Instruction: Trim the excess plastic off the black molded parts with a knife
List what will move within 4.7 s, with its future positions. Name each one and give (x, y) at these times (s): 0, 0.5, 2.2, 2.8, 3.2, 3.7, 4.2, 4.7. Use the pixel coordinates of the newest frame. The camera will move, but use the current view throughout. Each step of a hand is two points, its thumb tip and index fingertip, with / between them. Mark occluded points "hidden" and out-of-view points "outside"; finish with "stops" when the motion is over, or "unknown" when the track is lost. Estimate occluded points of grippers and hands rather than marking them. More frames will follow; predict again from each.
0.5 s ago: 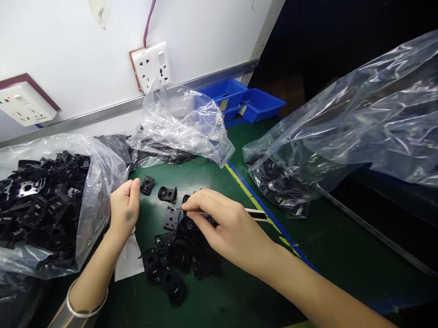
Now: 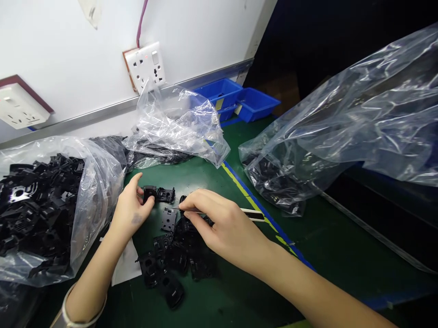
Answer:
craft knife with white handle: (222, 214) (218, 243) (194, 245) (196, 238) (207, 233) (215, 223) (191, 229) (190, 247)
black molded plastic part: (149, 193) (141, 262) hidden hidden hidden hidden hidden hidden
black molded plastic part: (151, 270) (151, 270) (151, 270) (151, 270) (151, 270) (151, 270) (142, 260) (136, 272)
left hand: (155, 195)/(147, 180) (136, 243)/(139, 238) unknown
right hand: (191, 208)/(182, 214) (156, 282)/(171, 266) (175, 251)/(180, 245) (178, 236)/(170, 244) (179, 238)/(166, 253) (187, 220)/(175, 229) (184, 224)/(172, 227) (155, 276)/(162, 266)

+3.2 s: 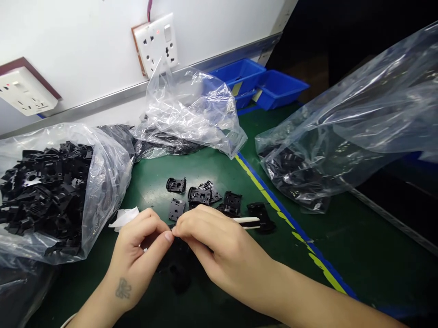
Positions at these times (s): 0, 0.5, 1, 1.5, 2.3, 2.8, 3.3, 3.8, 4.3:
craft knife with white handle: (220, 225) (229, 215) (203, 220) (201, 238) (213, 239) (210, 235) (213, 236) (214, 236) (194, 246)
black molded plastic part: (157, 255) (157, 255) (149, 244) (140, 248) (150, 256) (151, 257) (152, 255) (152, 255) (154, 257)
left hand: (171, 227)/(169, 248) (126, 212)/(124, 222) (142, 231)/(145, 227) (137, 241)/(132, 255) (144, 251)/(137, 270) (143, 251)/(136, 273) (145, 247)/(139, 271) stops
right hand: (190, 228)/(176, 242) (198, 211)/(185, 219) (194, 214)/(182, 217) (164, 264)/(171, 255) (166, 266)/(182, 266) (162, 259)/(179, 258) (164, 259)/(181, 260) (164, 258)/(180, 258) (169, 273)/(180, 244)

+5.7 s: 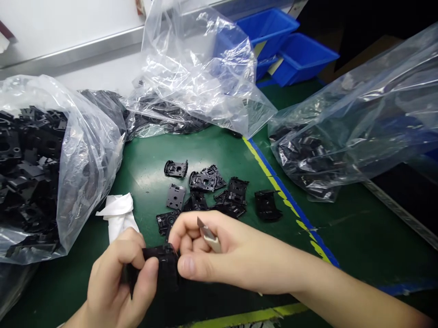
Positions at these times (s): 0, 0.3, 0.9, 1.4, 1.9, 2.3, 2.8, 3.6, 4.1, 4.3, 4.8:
craft knife with white handle: (211, 238) (214, 235) (221, 235) (220, 224) (221, 226) (218, 222) (211, 234) (213, 235) (211, 234) (212, 212) (228, 218)
black molded plastic part: (156, 268) (158, 258) (166, 247) (170, 252) (169, 248) (169, 246) (168, 254) hidden hidden hidden hidden
black molded plastic part: (176, 169) (176, 169) (176, 169) (176, 169) (176, 169) (176, 169) (176, 169) (176, 169) (177, 170) (173, 170) (133, 222)
left hand: (153, 257)/(145, 267) (140, 259)/(153, 224) (152, 245)/(168, 232) (152, 261)/(166, 242) (153, 256)/(152, 227) (157, 256)/(145, 220) (154, 233)/(150, 229) unknown
right hand: (168, 282)/(177, 248) (165, 263)/(189, 257) (179, 248)/(202, 257) (180, 234)/(192, 243) (176, 237)/(195, 246) (178, 230)/(194, 240) (176, 242)/(193, 255) (185, 232)/(208, 252) (214, 240)/(205, 244) (203, 215)/(200, 218) (209, 216)/(196, 194)

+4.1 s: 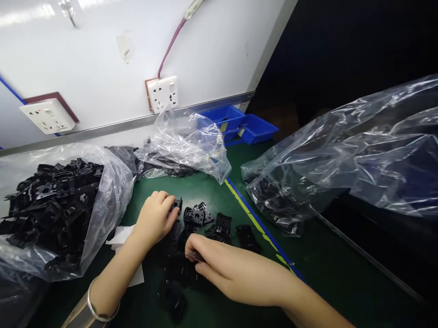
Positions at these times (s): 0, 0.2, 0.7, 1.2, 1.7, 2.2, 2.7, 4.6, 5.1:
craft knife with white handle: (198, 257) (199, 238) (204, 239) (175, 258) (188, 246) (190, 247) (191, 248) (210, 219) (202, 224)
black molded plastic part: (175, 206) (173, 206) (138, 249) (134, 263) (140, 273) (140, 273) (140, 274) hidden hidden
left hand: (178, 206)/(176, 201) (179, 206)/(177, 197) (145, 237)/(151, 225) (130, 246)/(133, 235) (135, 256)/(135, 255) stops
right hand: (201, 263)/(194, 264) (192, 241)/(190, 243) (193, 238)/(184, 221) (161, 267)/(159, 266) (145, 276)/(164, 269) (147, 271)/(164, 269) (148, 271)/(167, 275) (193, 218)/(199, 214) (186, 222)/(193, 220)

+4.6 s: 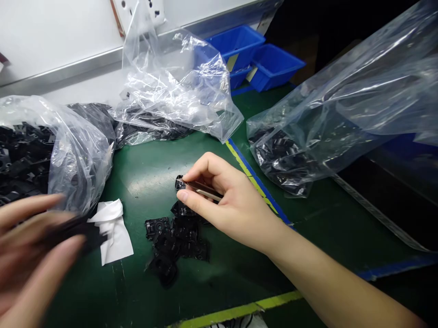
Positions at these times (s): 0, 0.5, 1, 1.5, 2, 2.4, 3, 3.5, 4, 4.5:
craft knife with white handle: (205, 191) (194, 199) (195, 199) (200, 194) (266, 252) (255, 286) (172, 296) (154, 311) (141, 313) (155, 300)
black molded plastic part: (158, 228) (158, 228) (158, 228) (143, 225) (143, 277) (132, 304) (113, 324) (108, 320) outside outside
black molded plastic part: (195, 249) (195, 249) (195, 249) (195, 249) (206, 257) (207, 279) (138, 314) (128, 321) outside outside
right hand: (181, 191)/(190, 186) (173, 197)/(181, 194) (174, 197)/(181, 194) (179, 193)/(187, 189) (230, 266)/(213, 253) (224, 279)/(204, 264) outside/(122, 307) outside/(100, 317) outside (115, 325)/(114, 316)

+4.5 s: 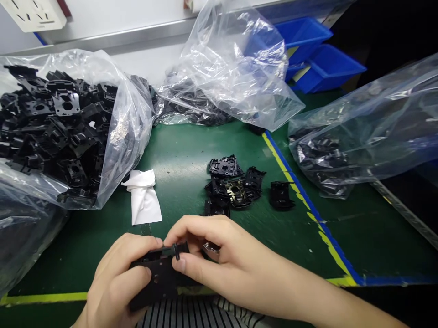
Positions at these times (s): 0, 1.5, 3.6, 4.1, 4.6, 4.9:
craft knife with white handle: (211, 249) (217, 268) (218, 223) (263, 213) (307, 204) (300, 152)
black molded plastic part: (152, 281) (150, 273) hidden outside hidden hidden
black molded plastic part: (166, 267) (162, 269) hidden outside hidden hidden
left hand: (155, 268)/(156, 279) (154, 275)/(150, 242) unknown
right hand: (173, 262)/(166, 257) (194, 256)/(159, 269) (177, 220)/(179, 239) unknown

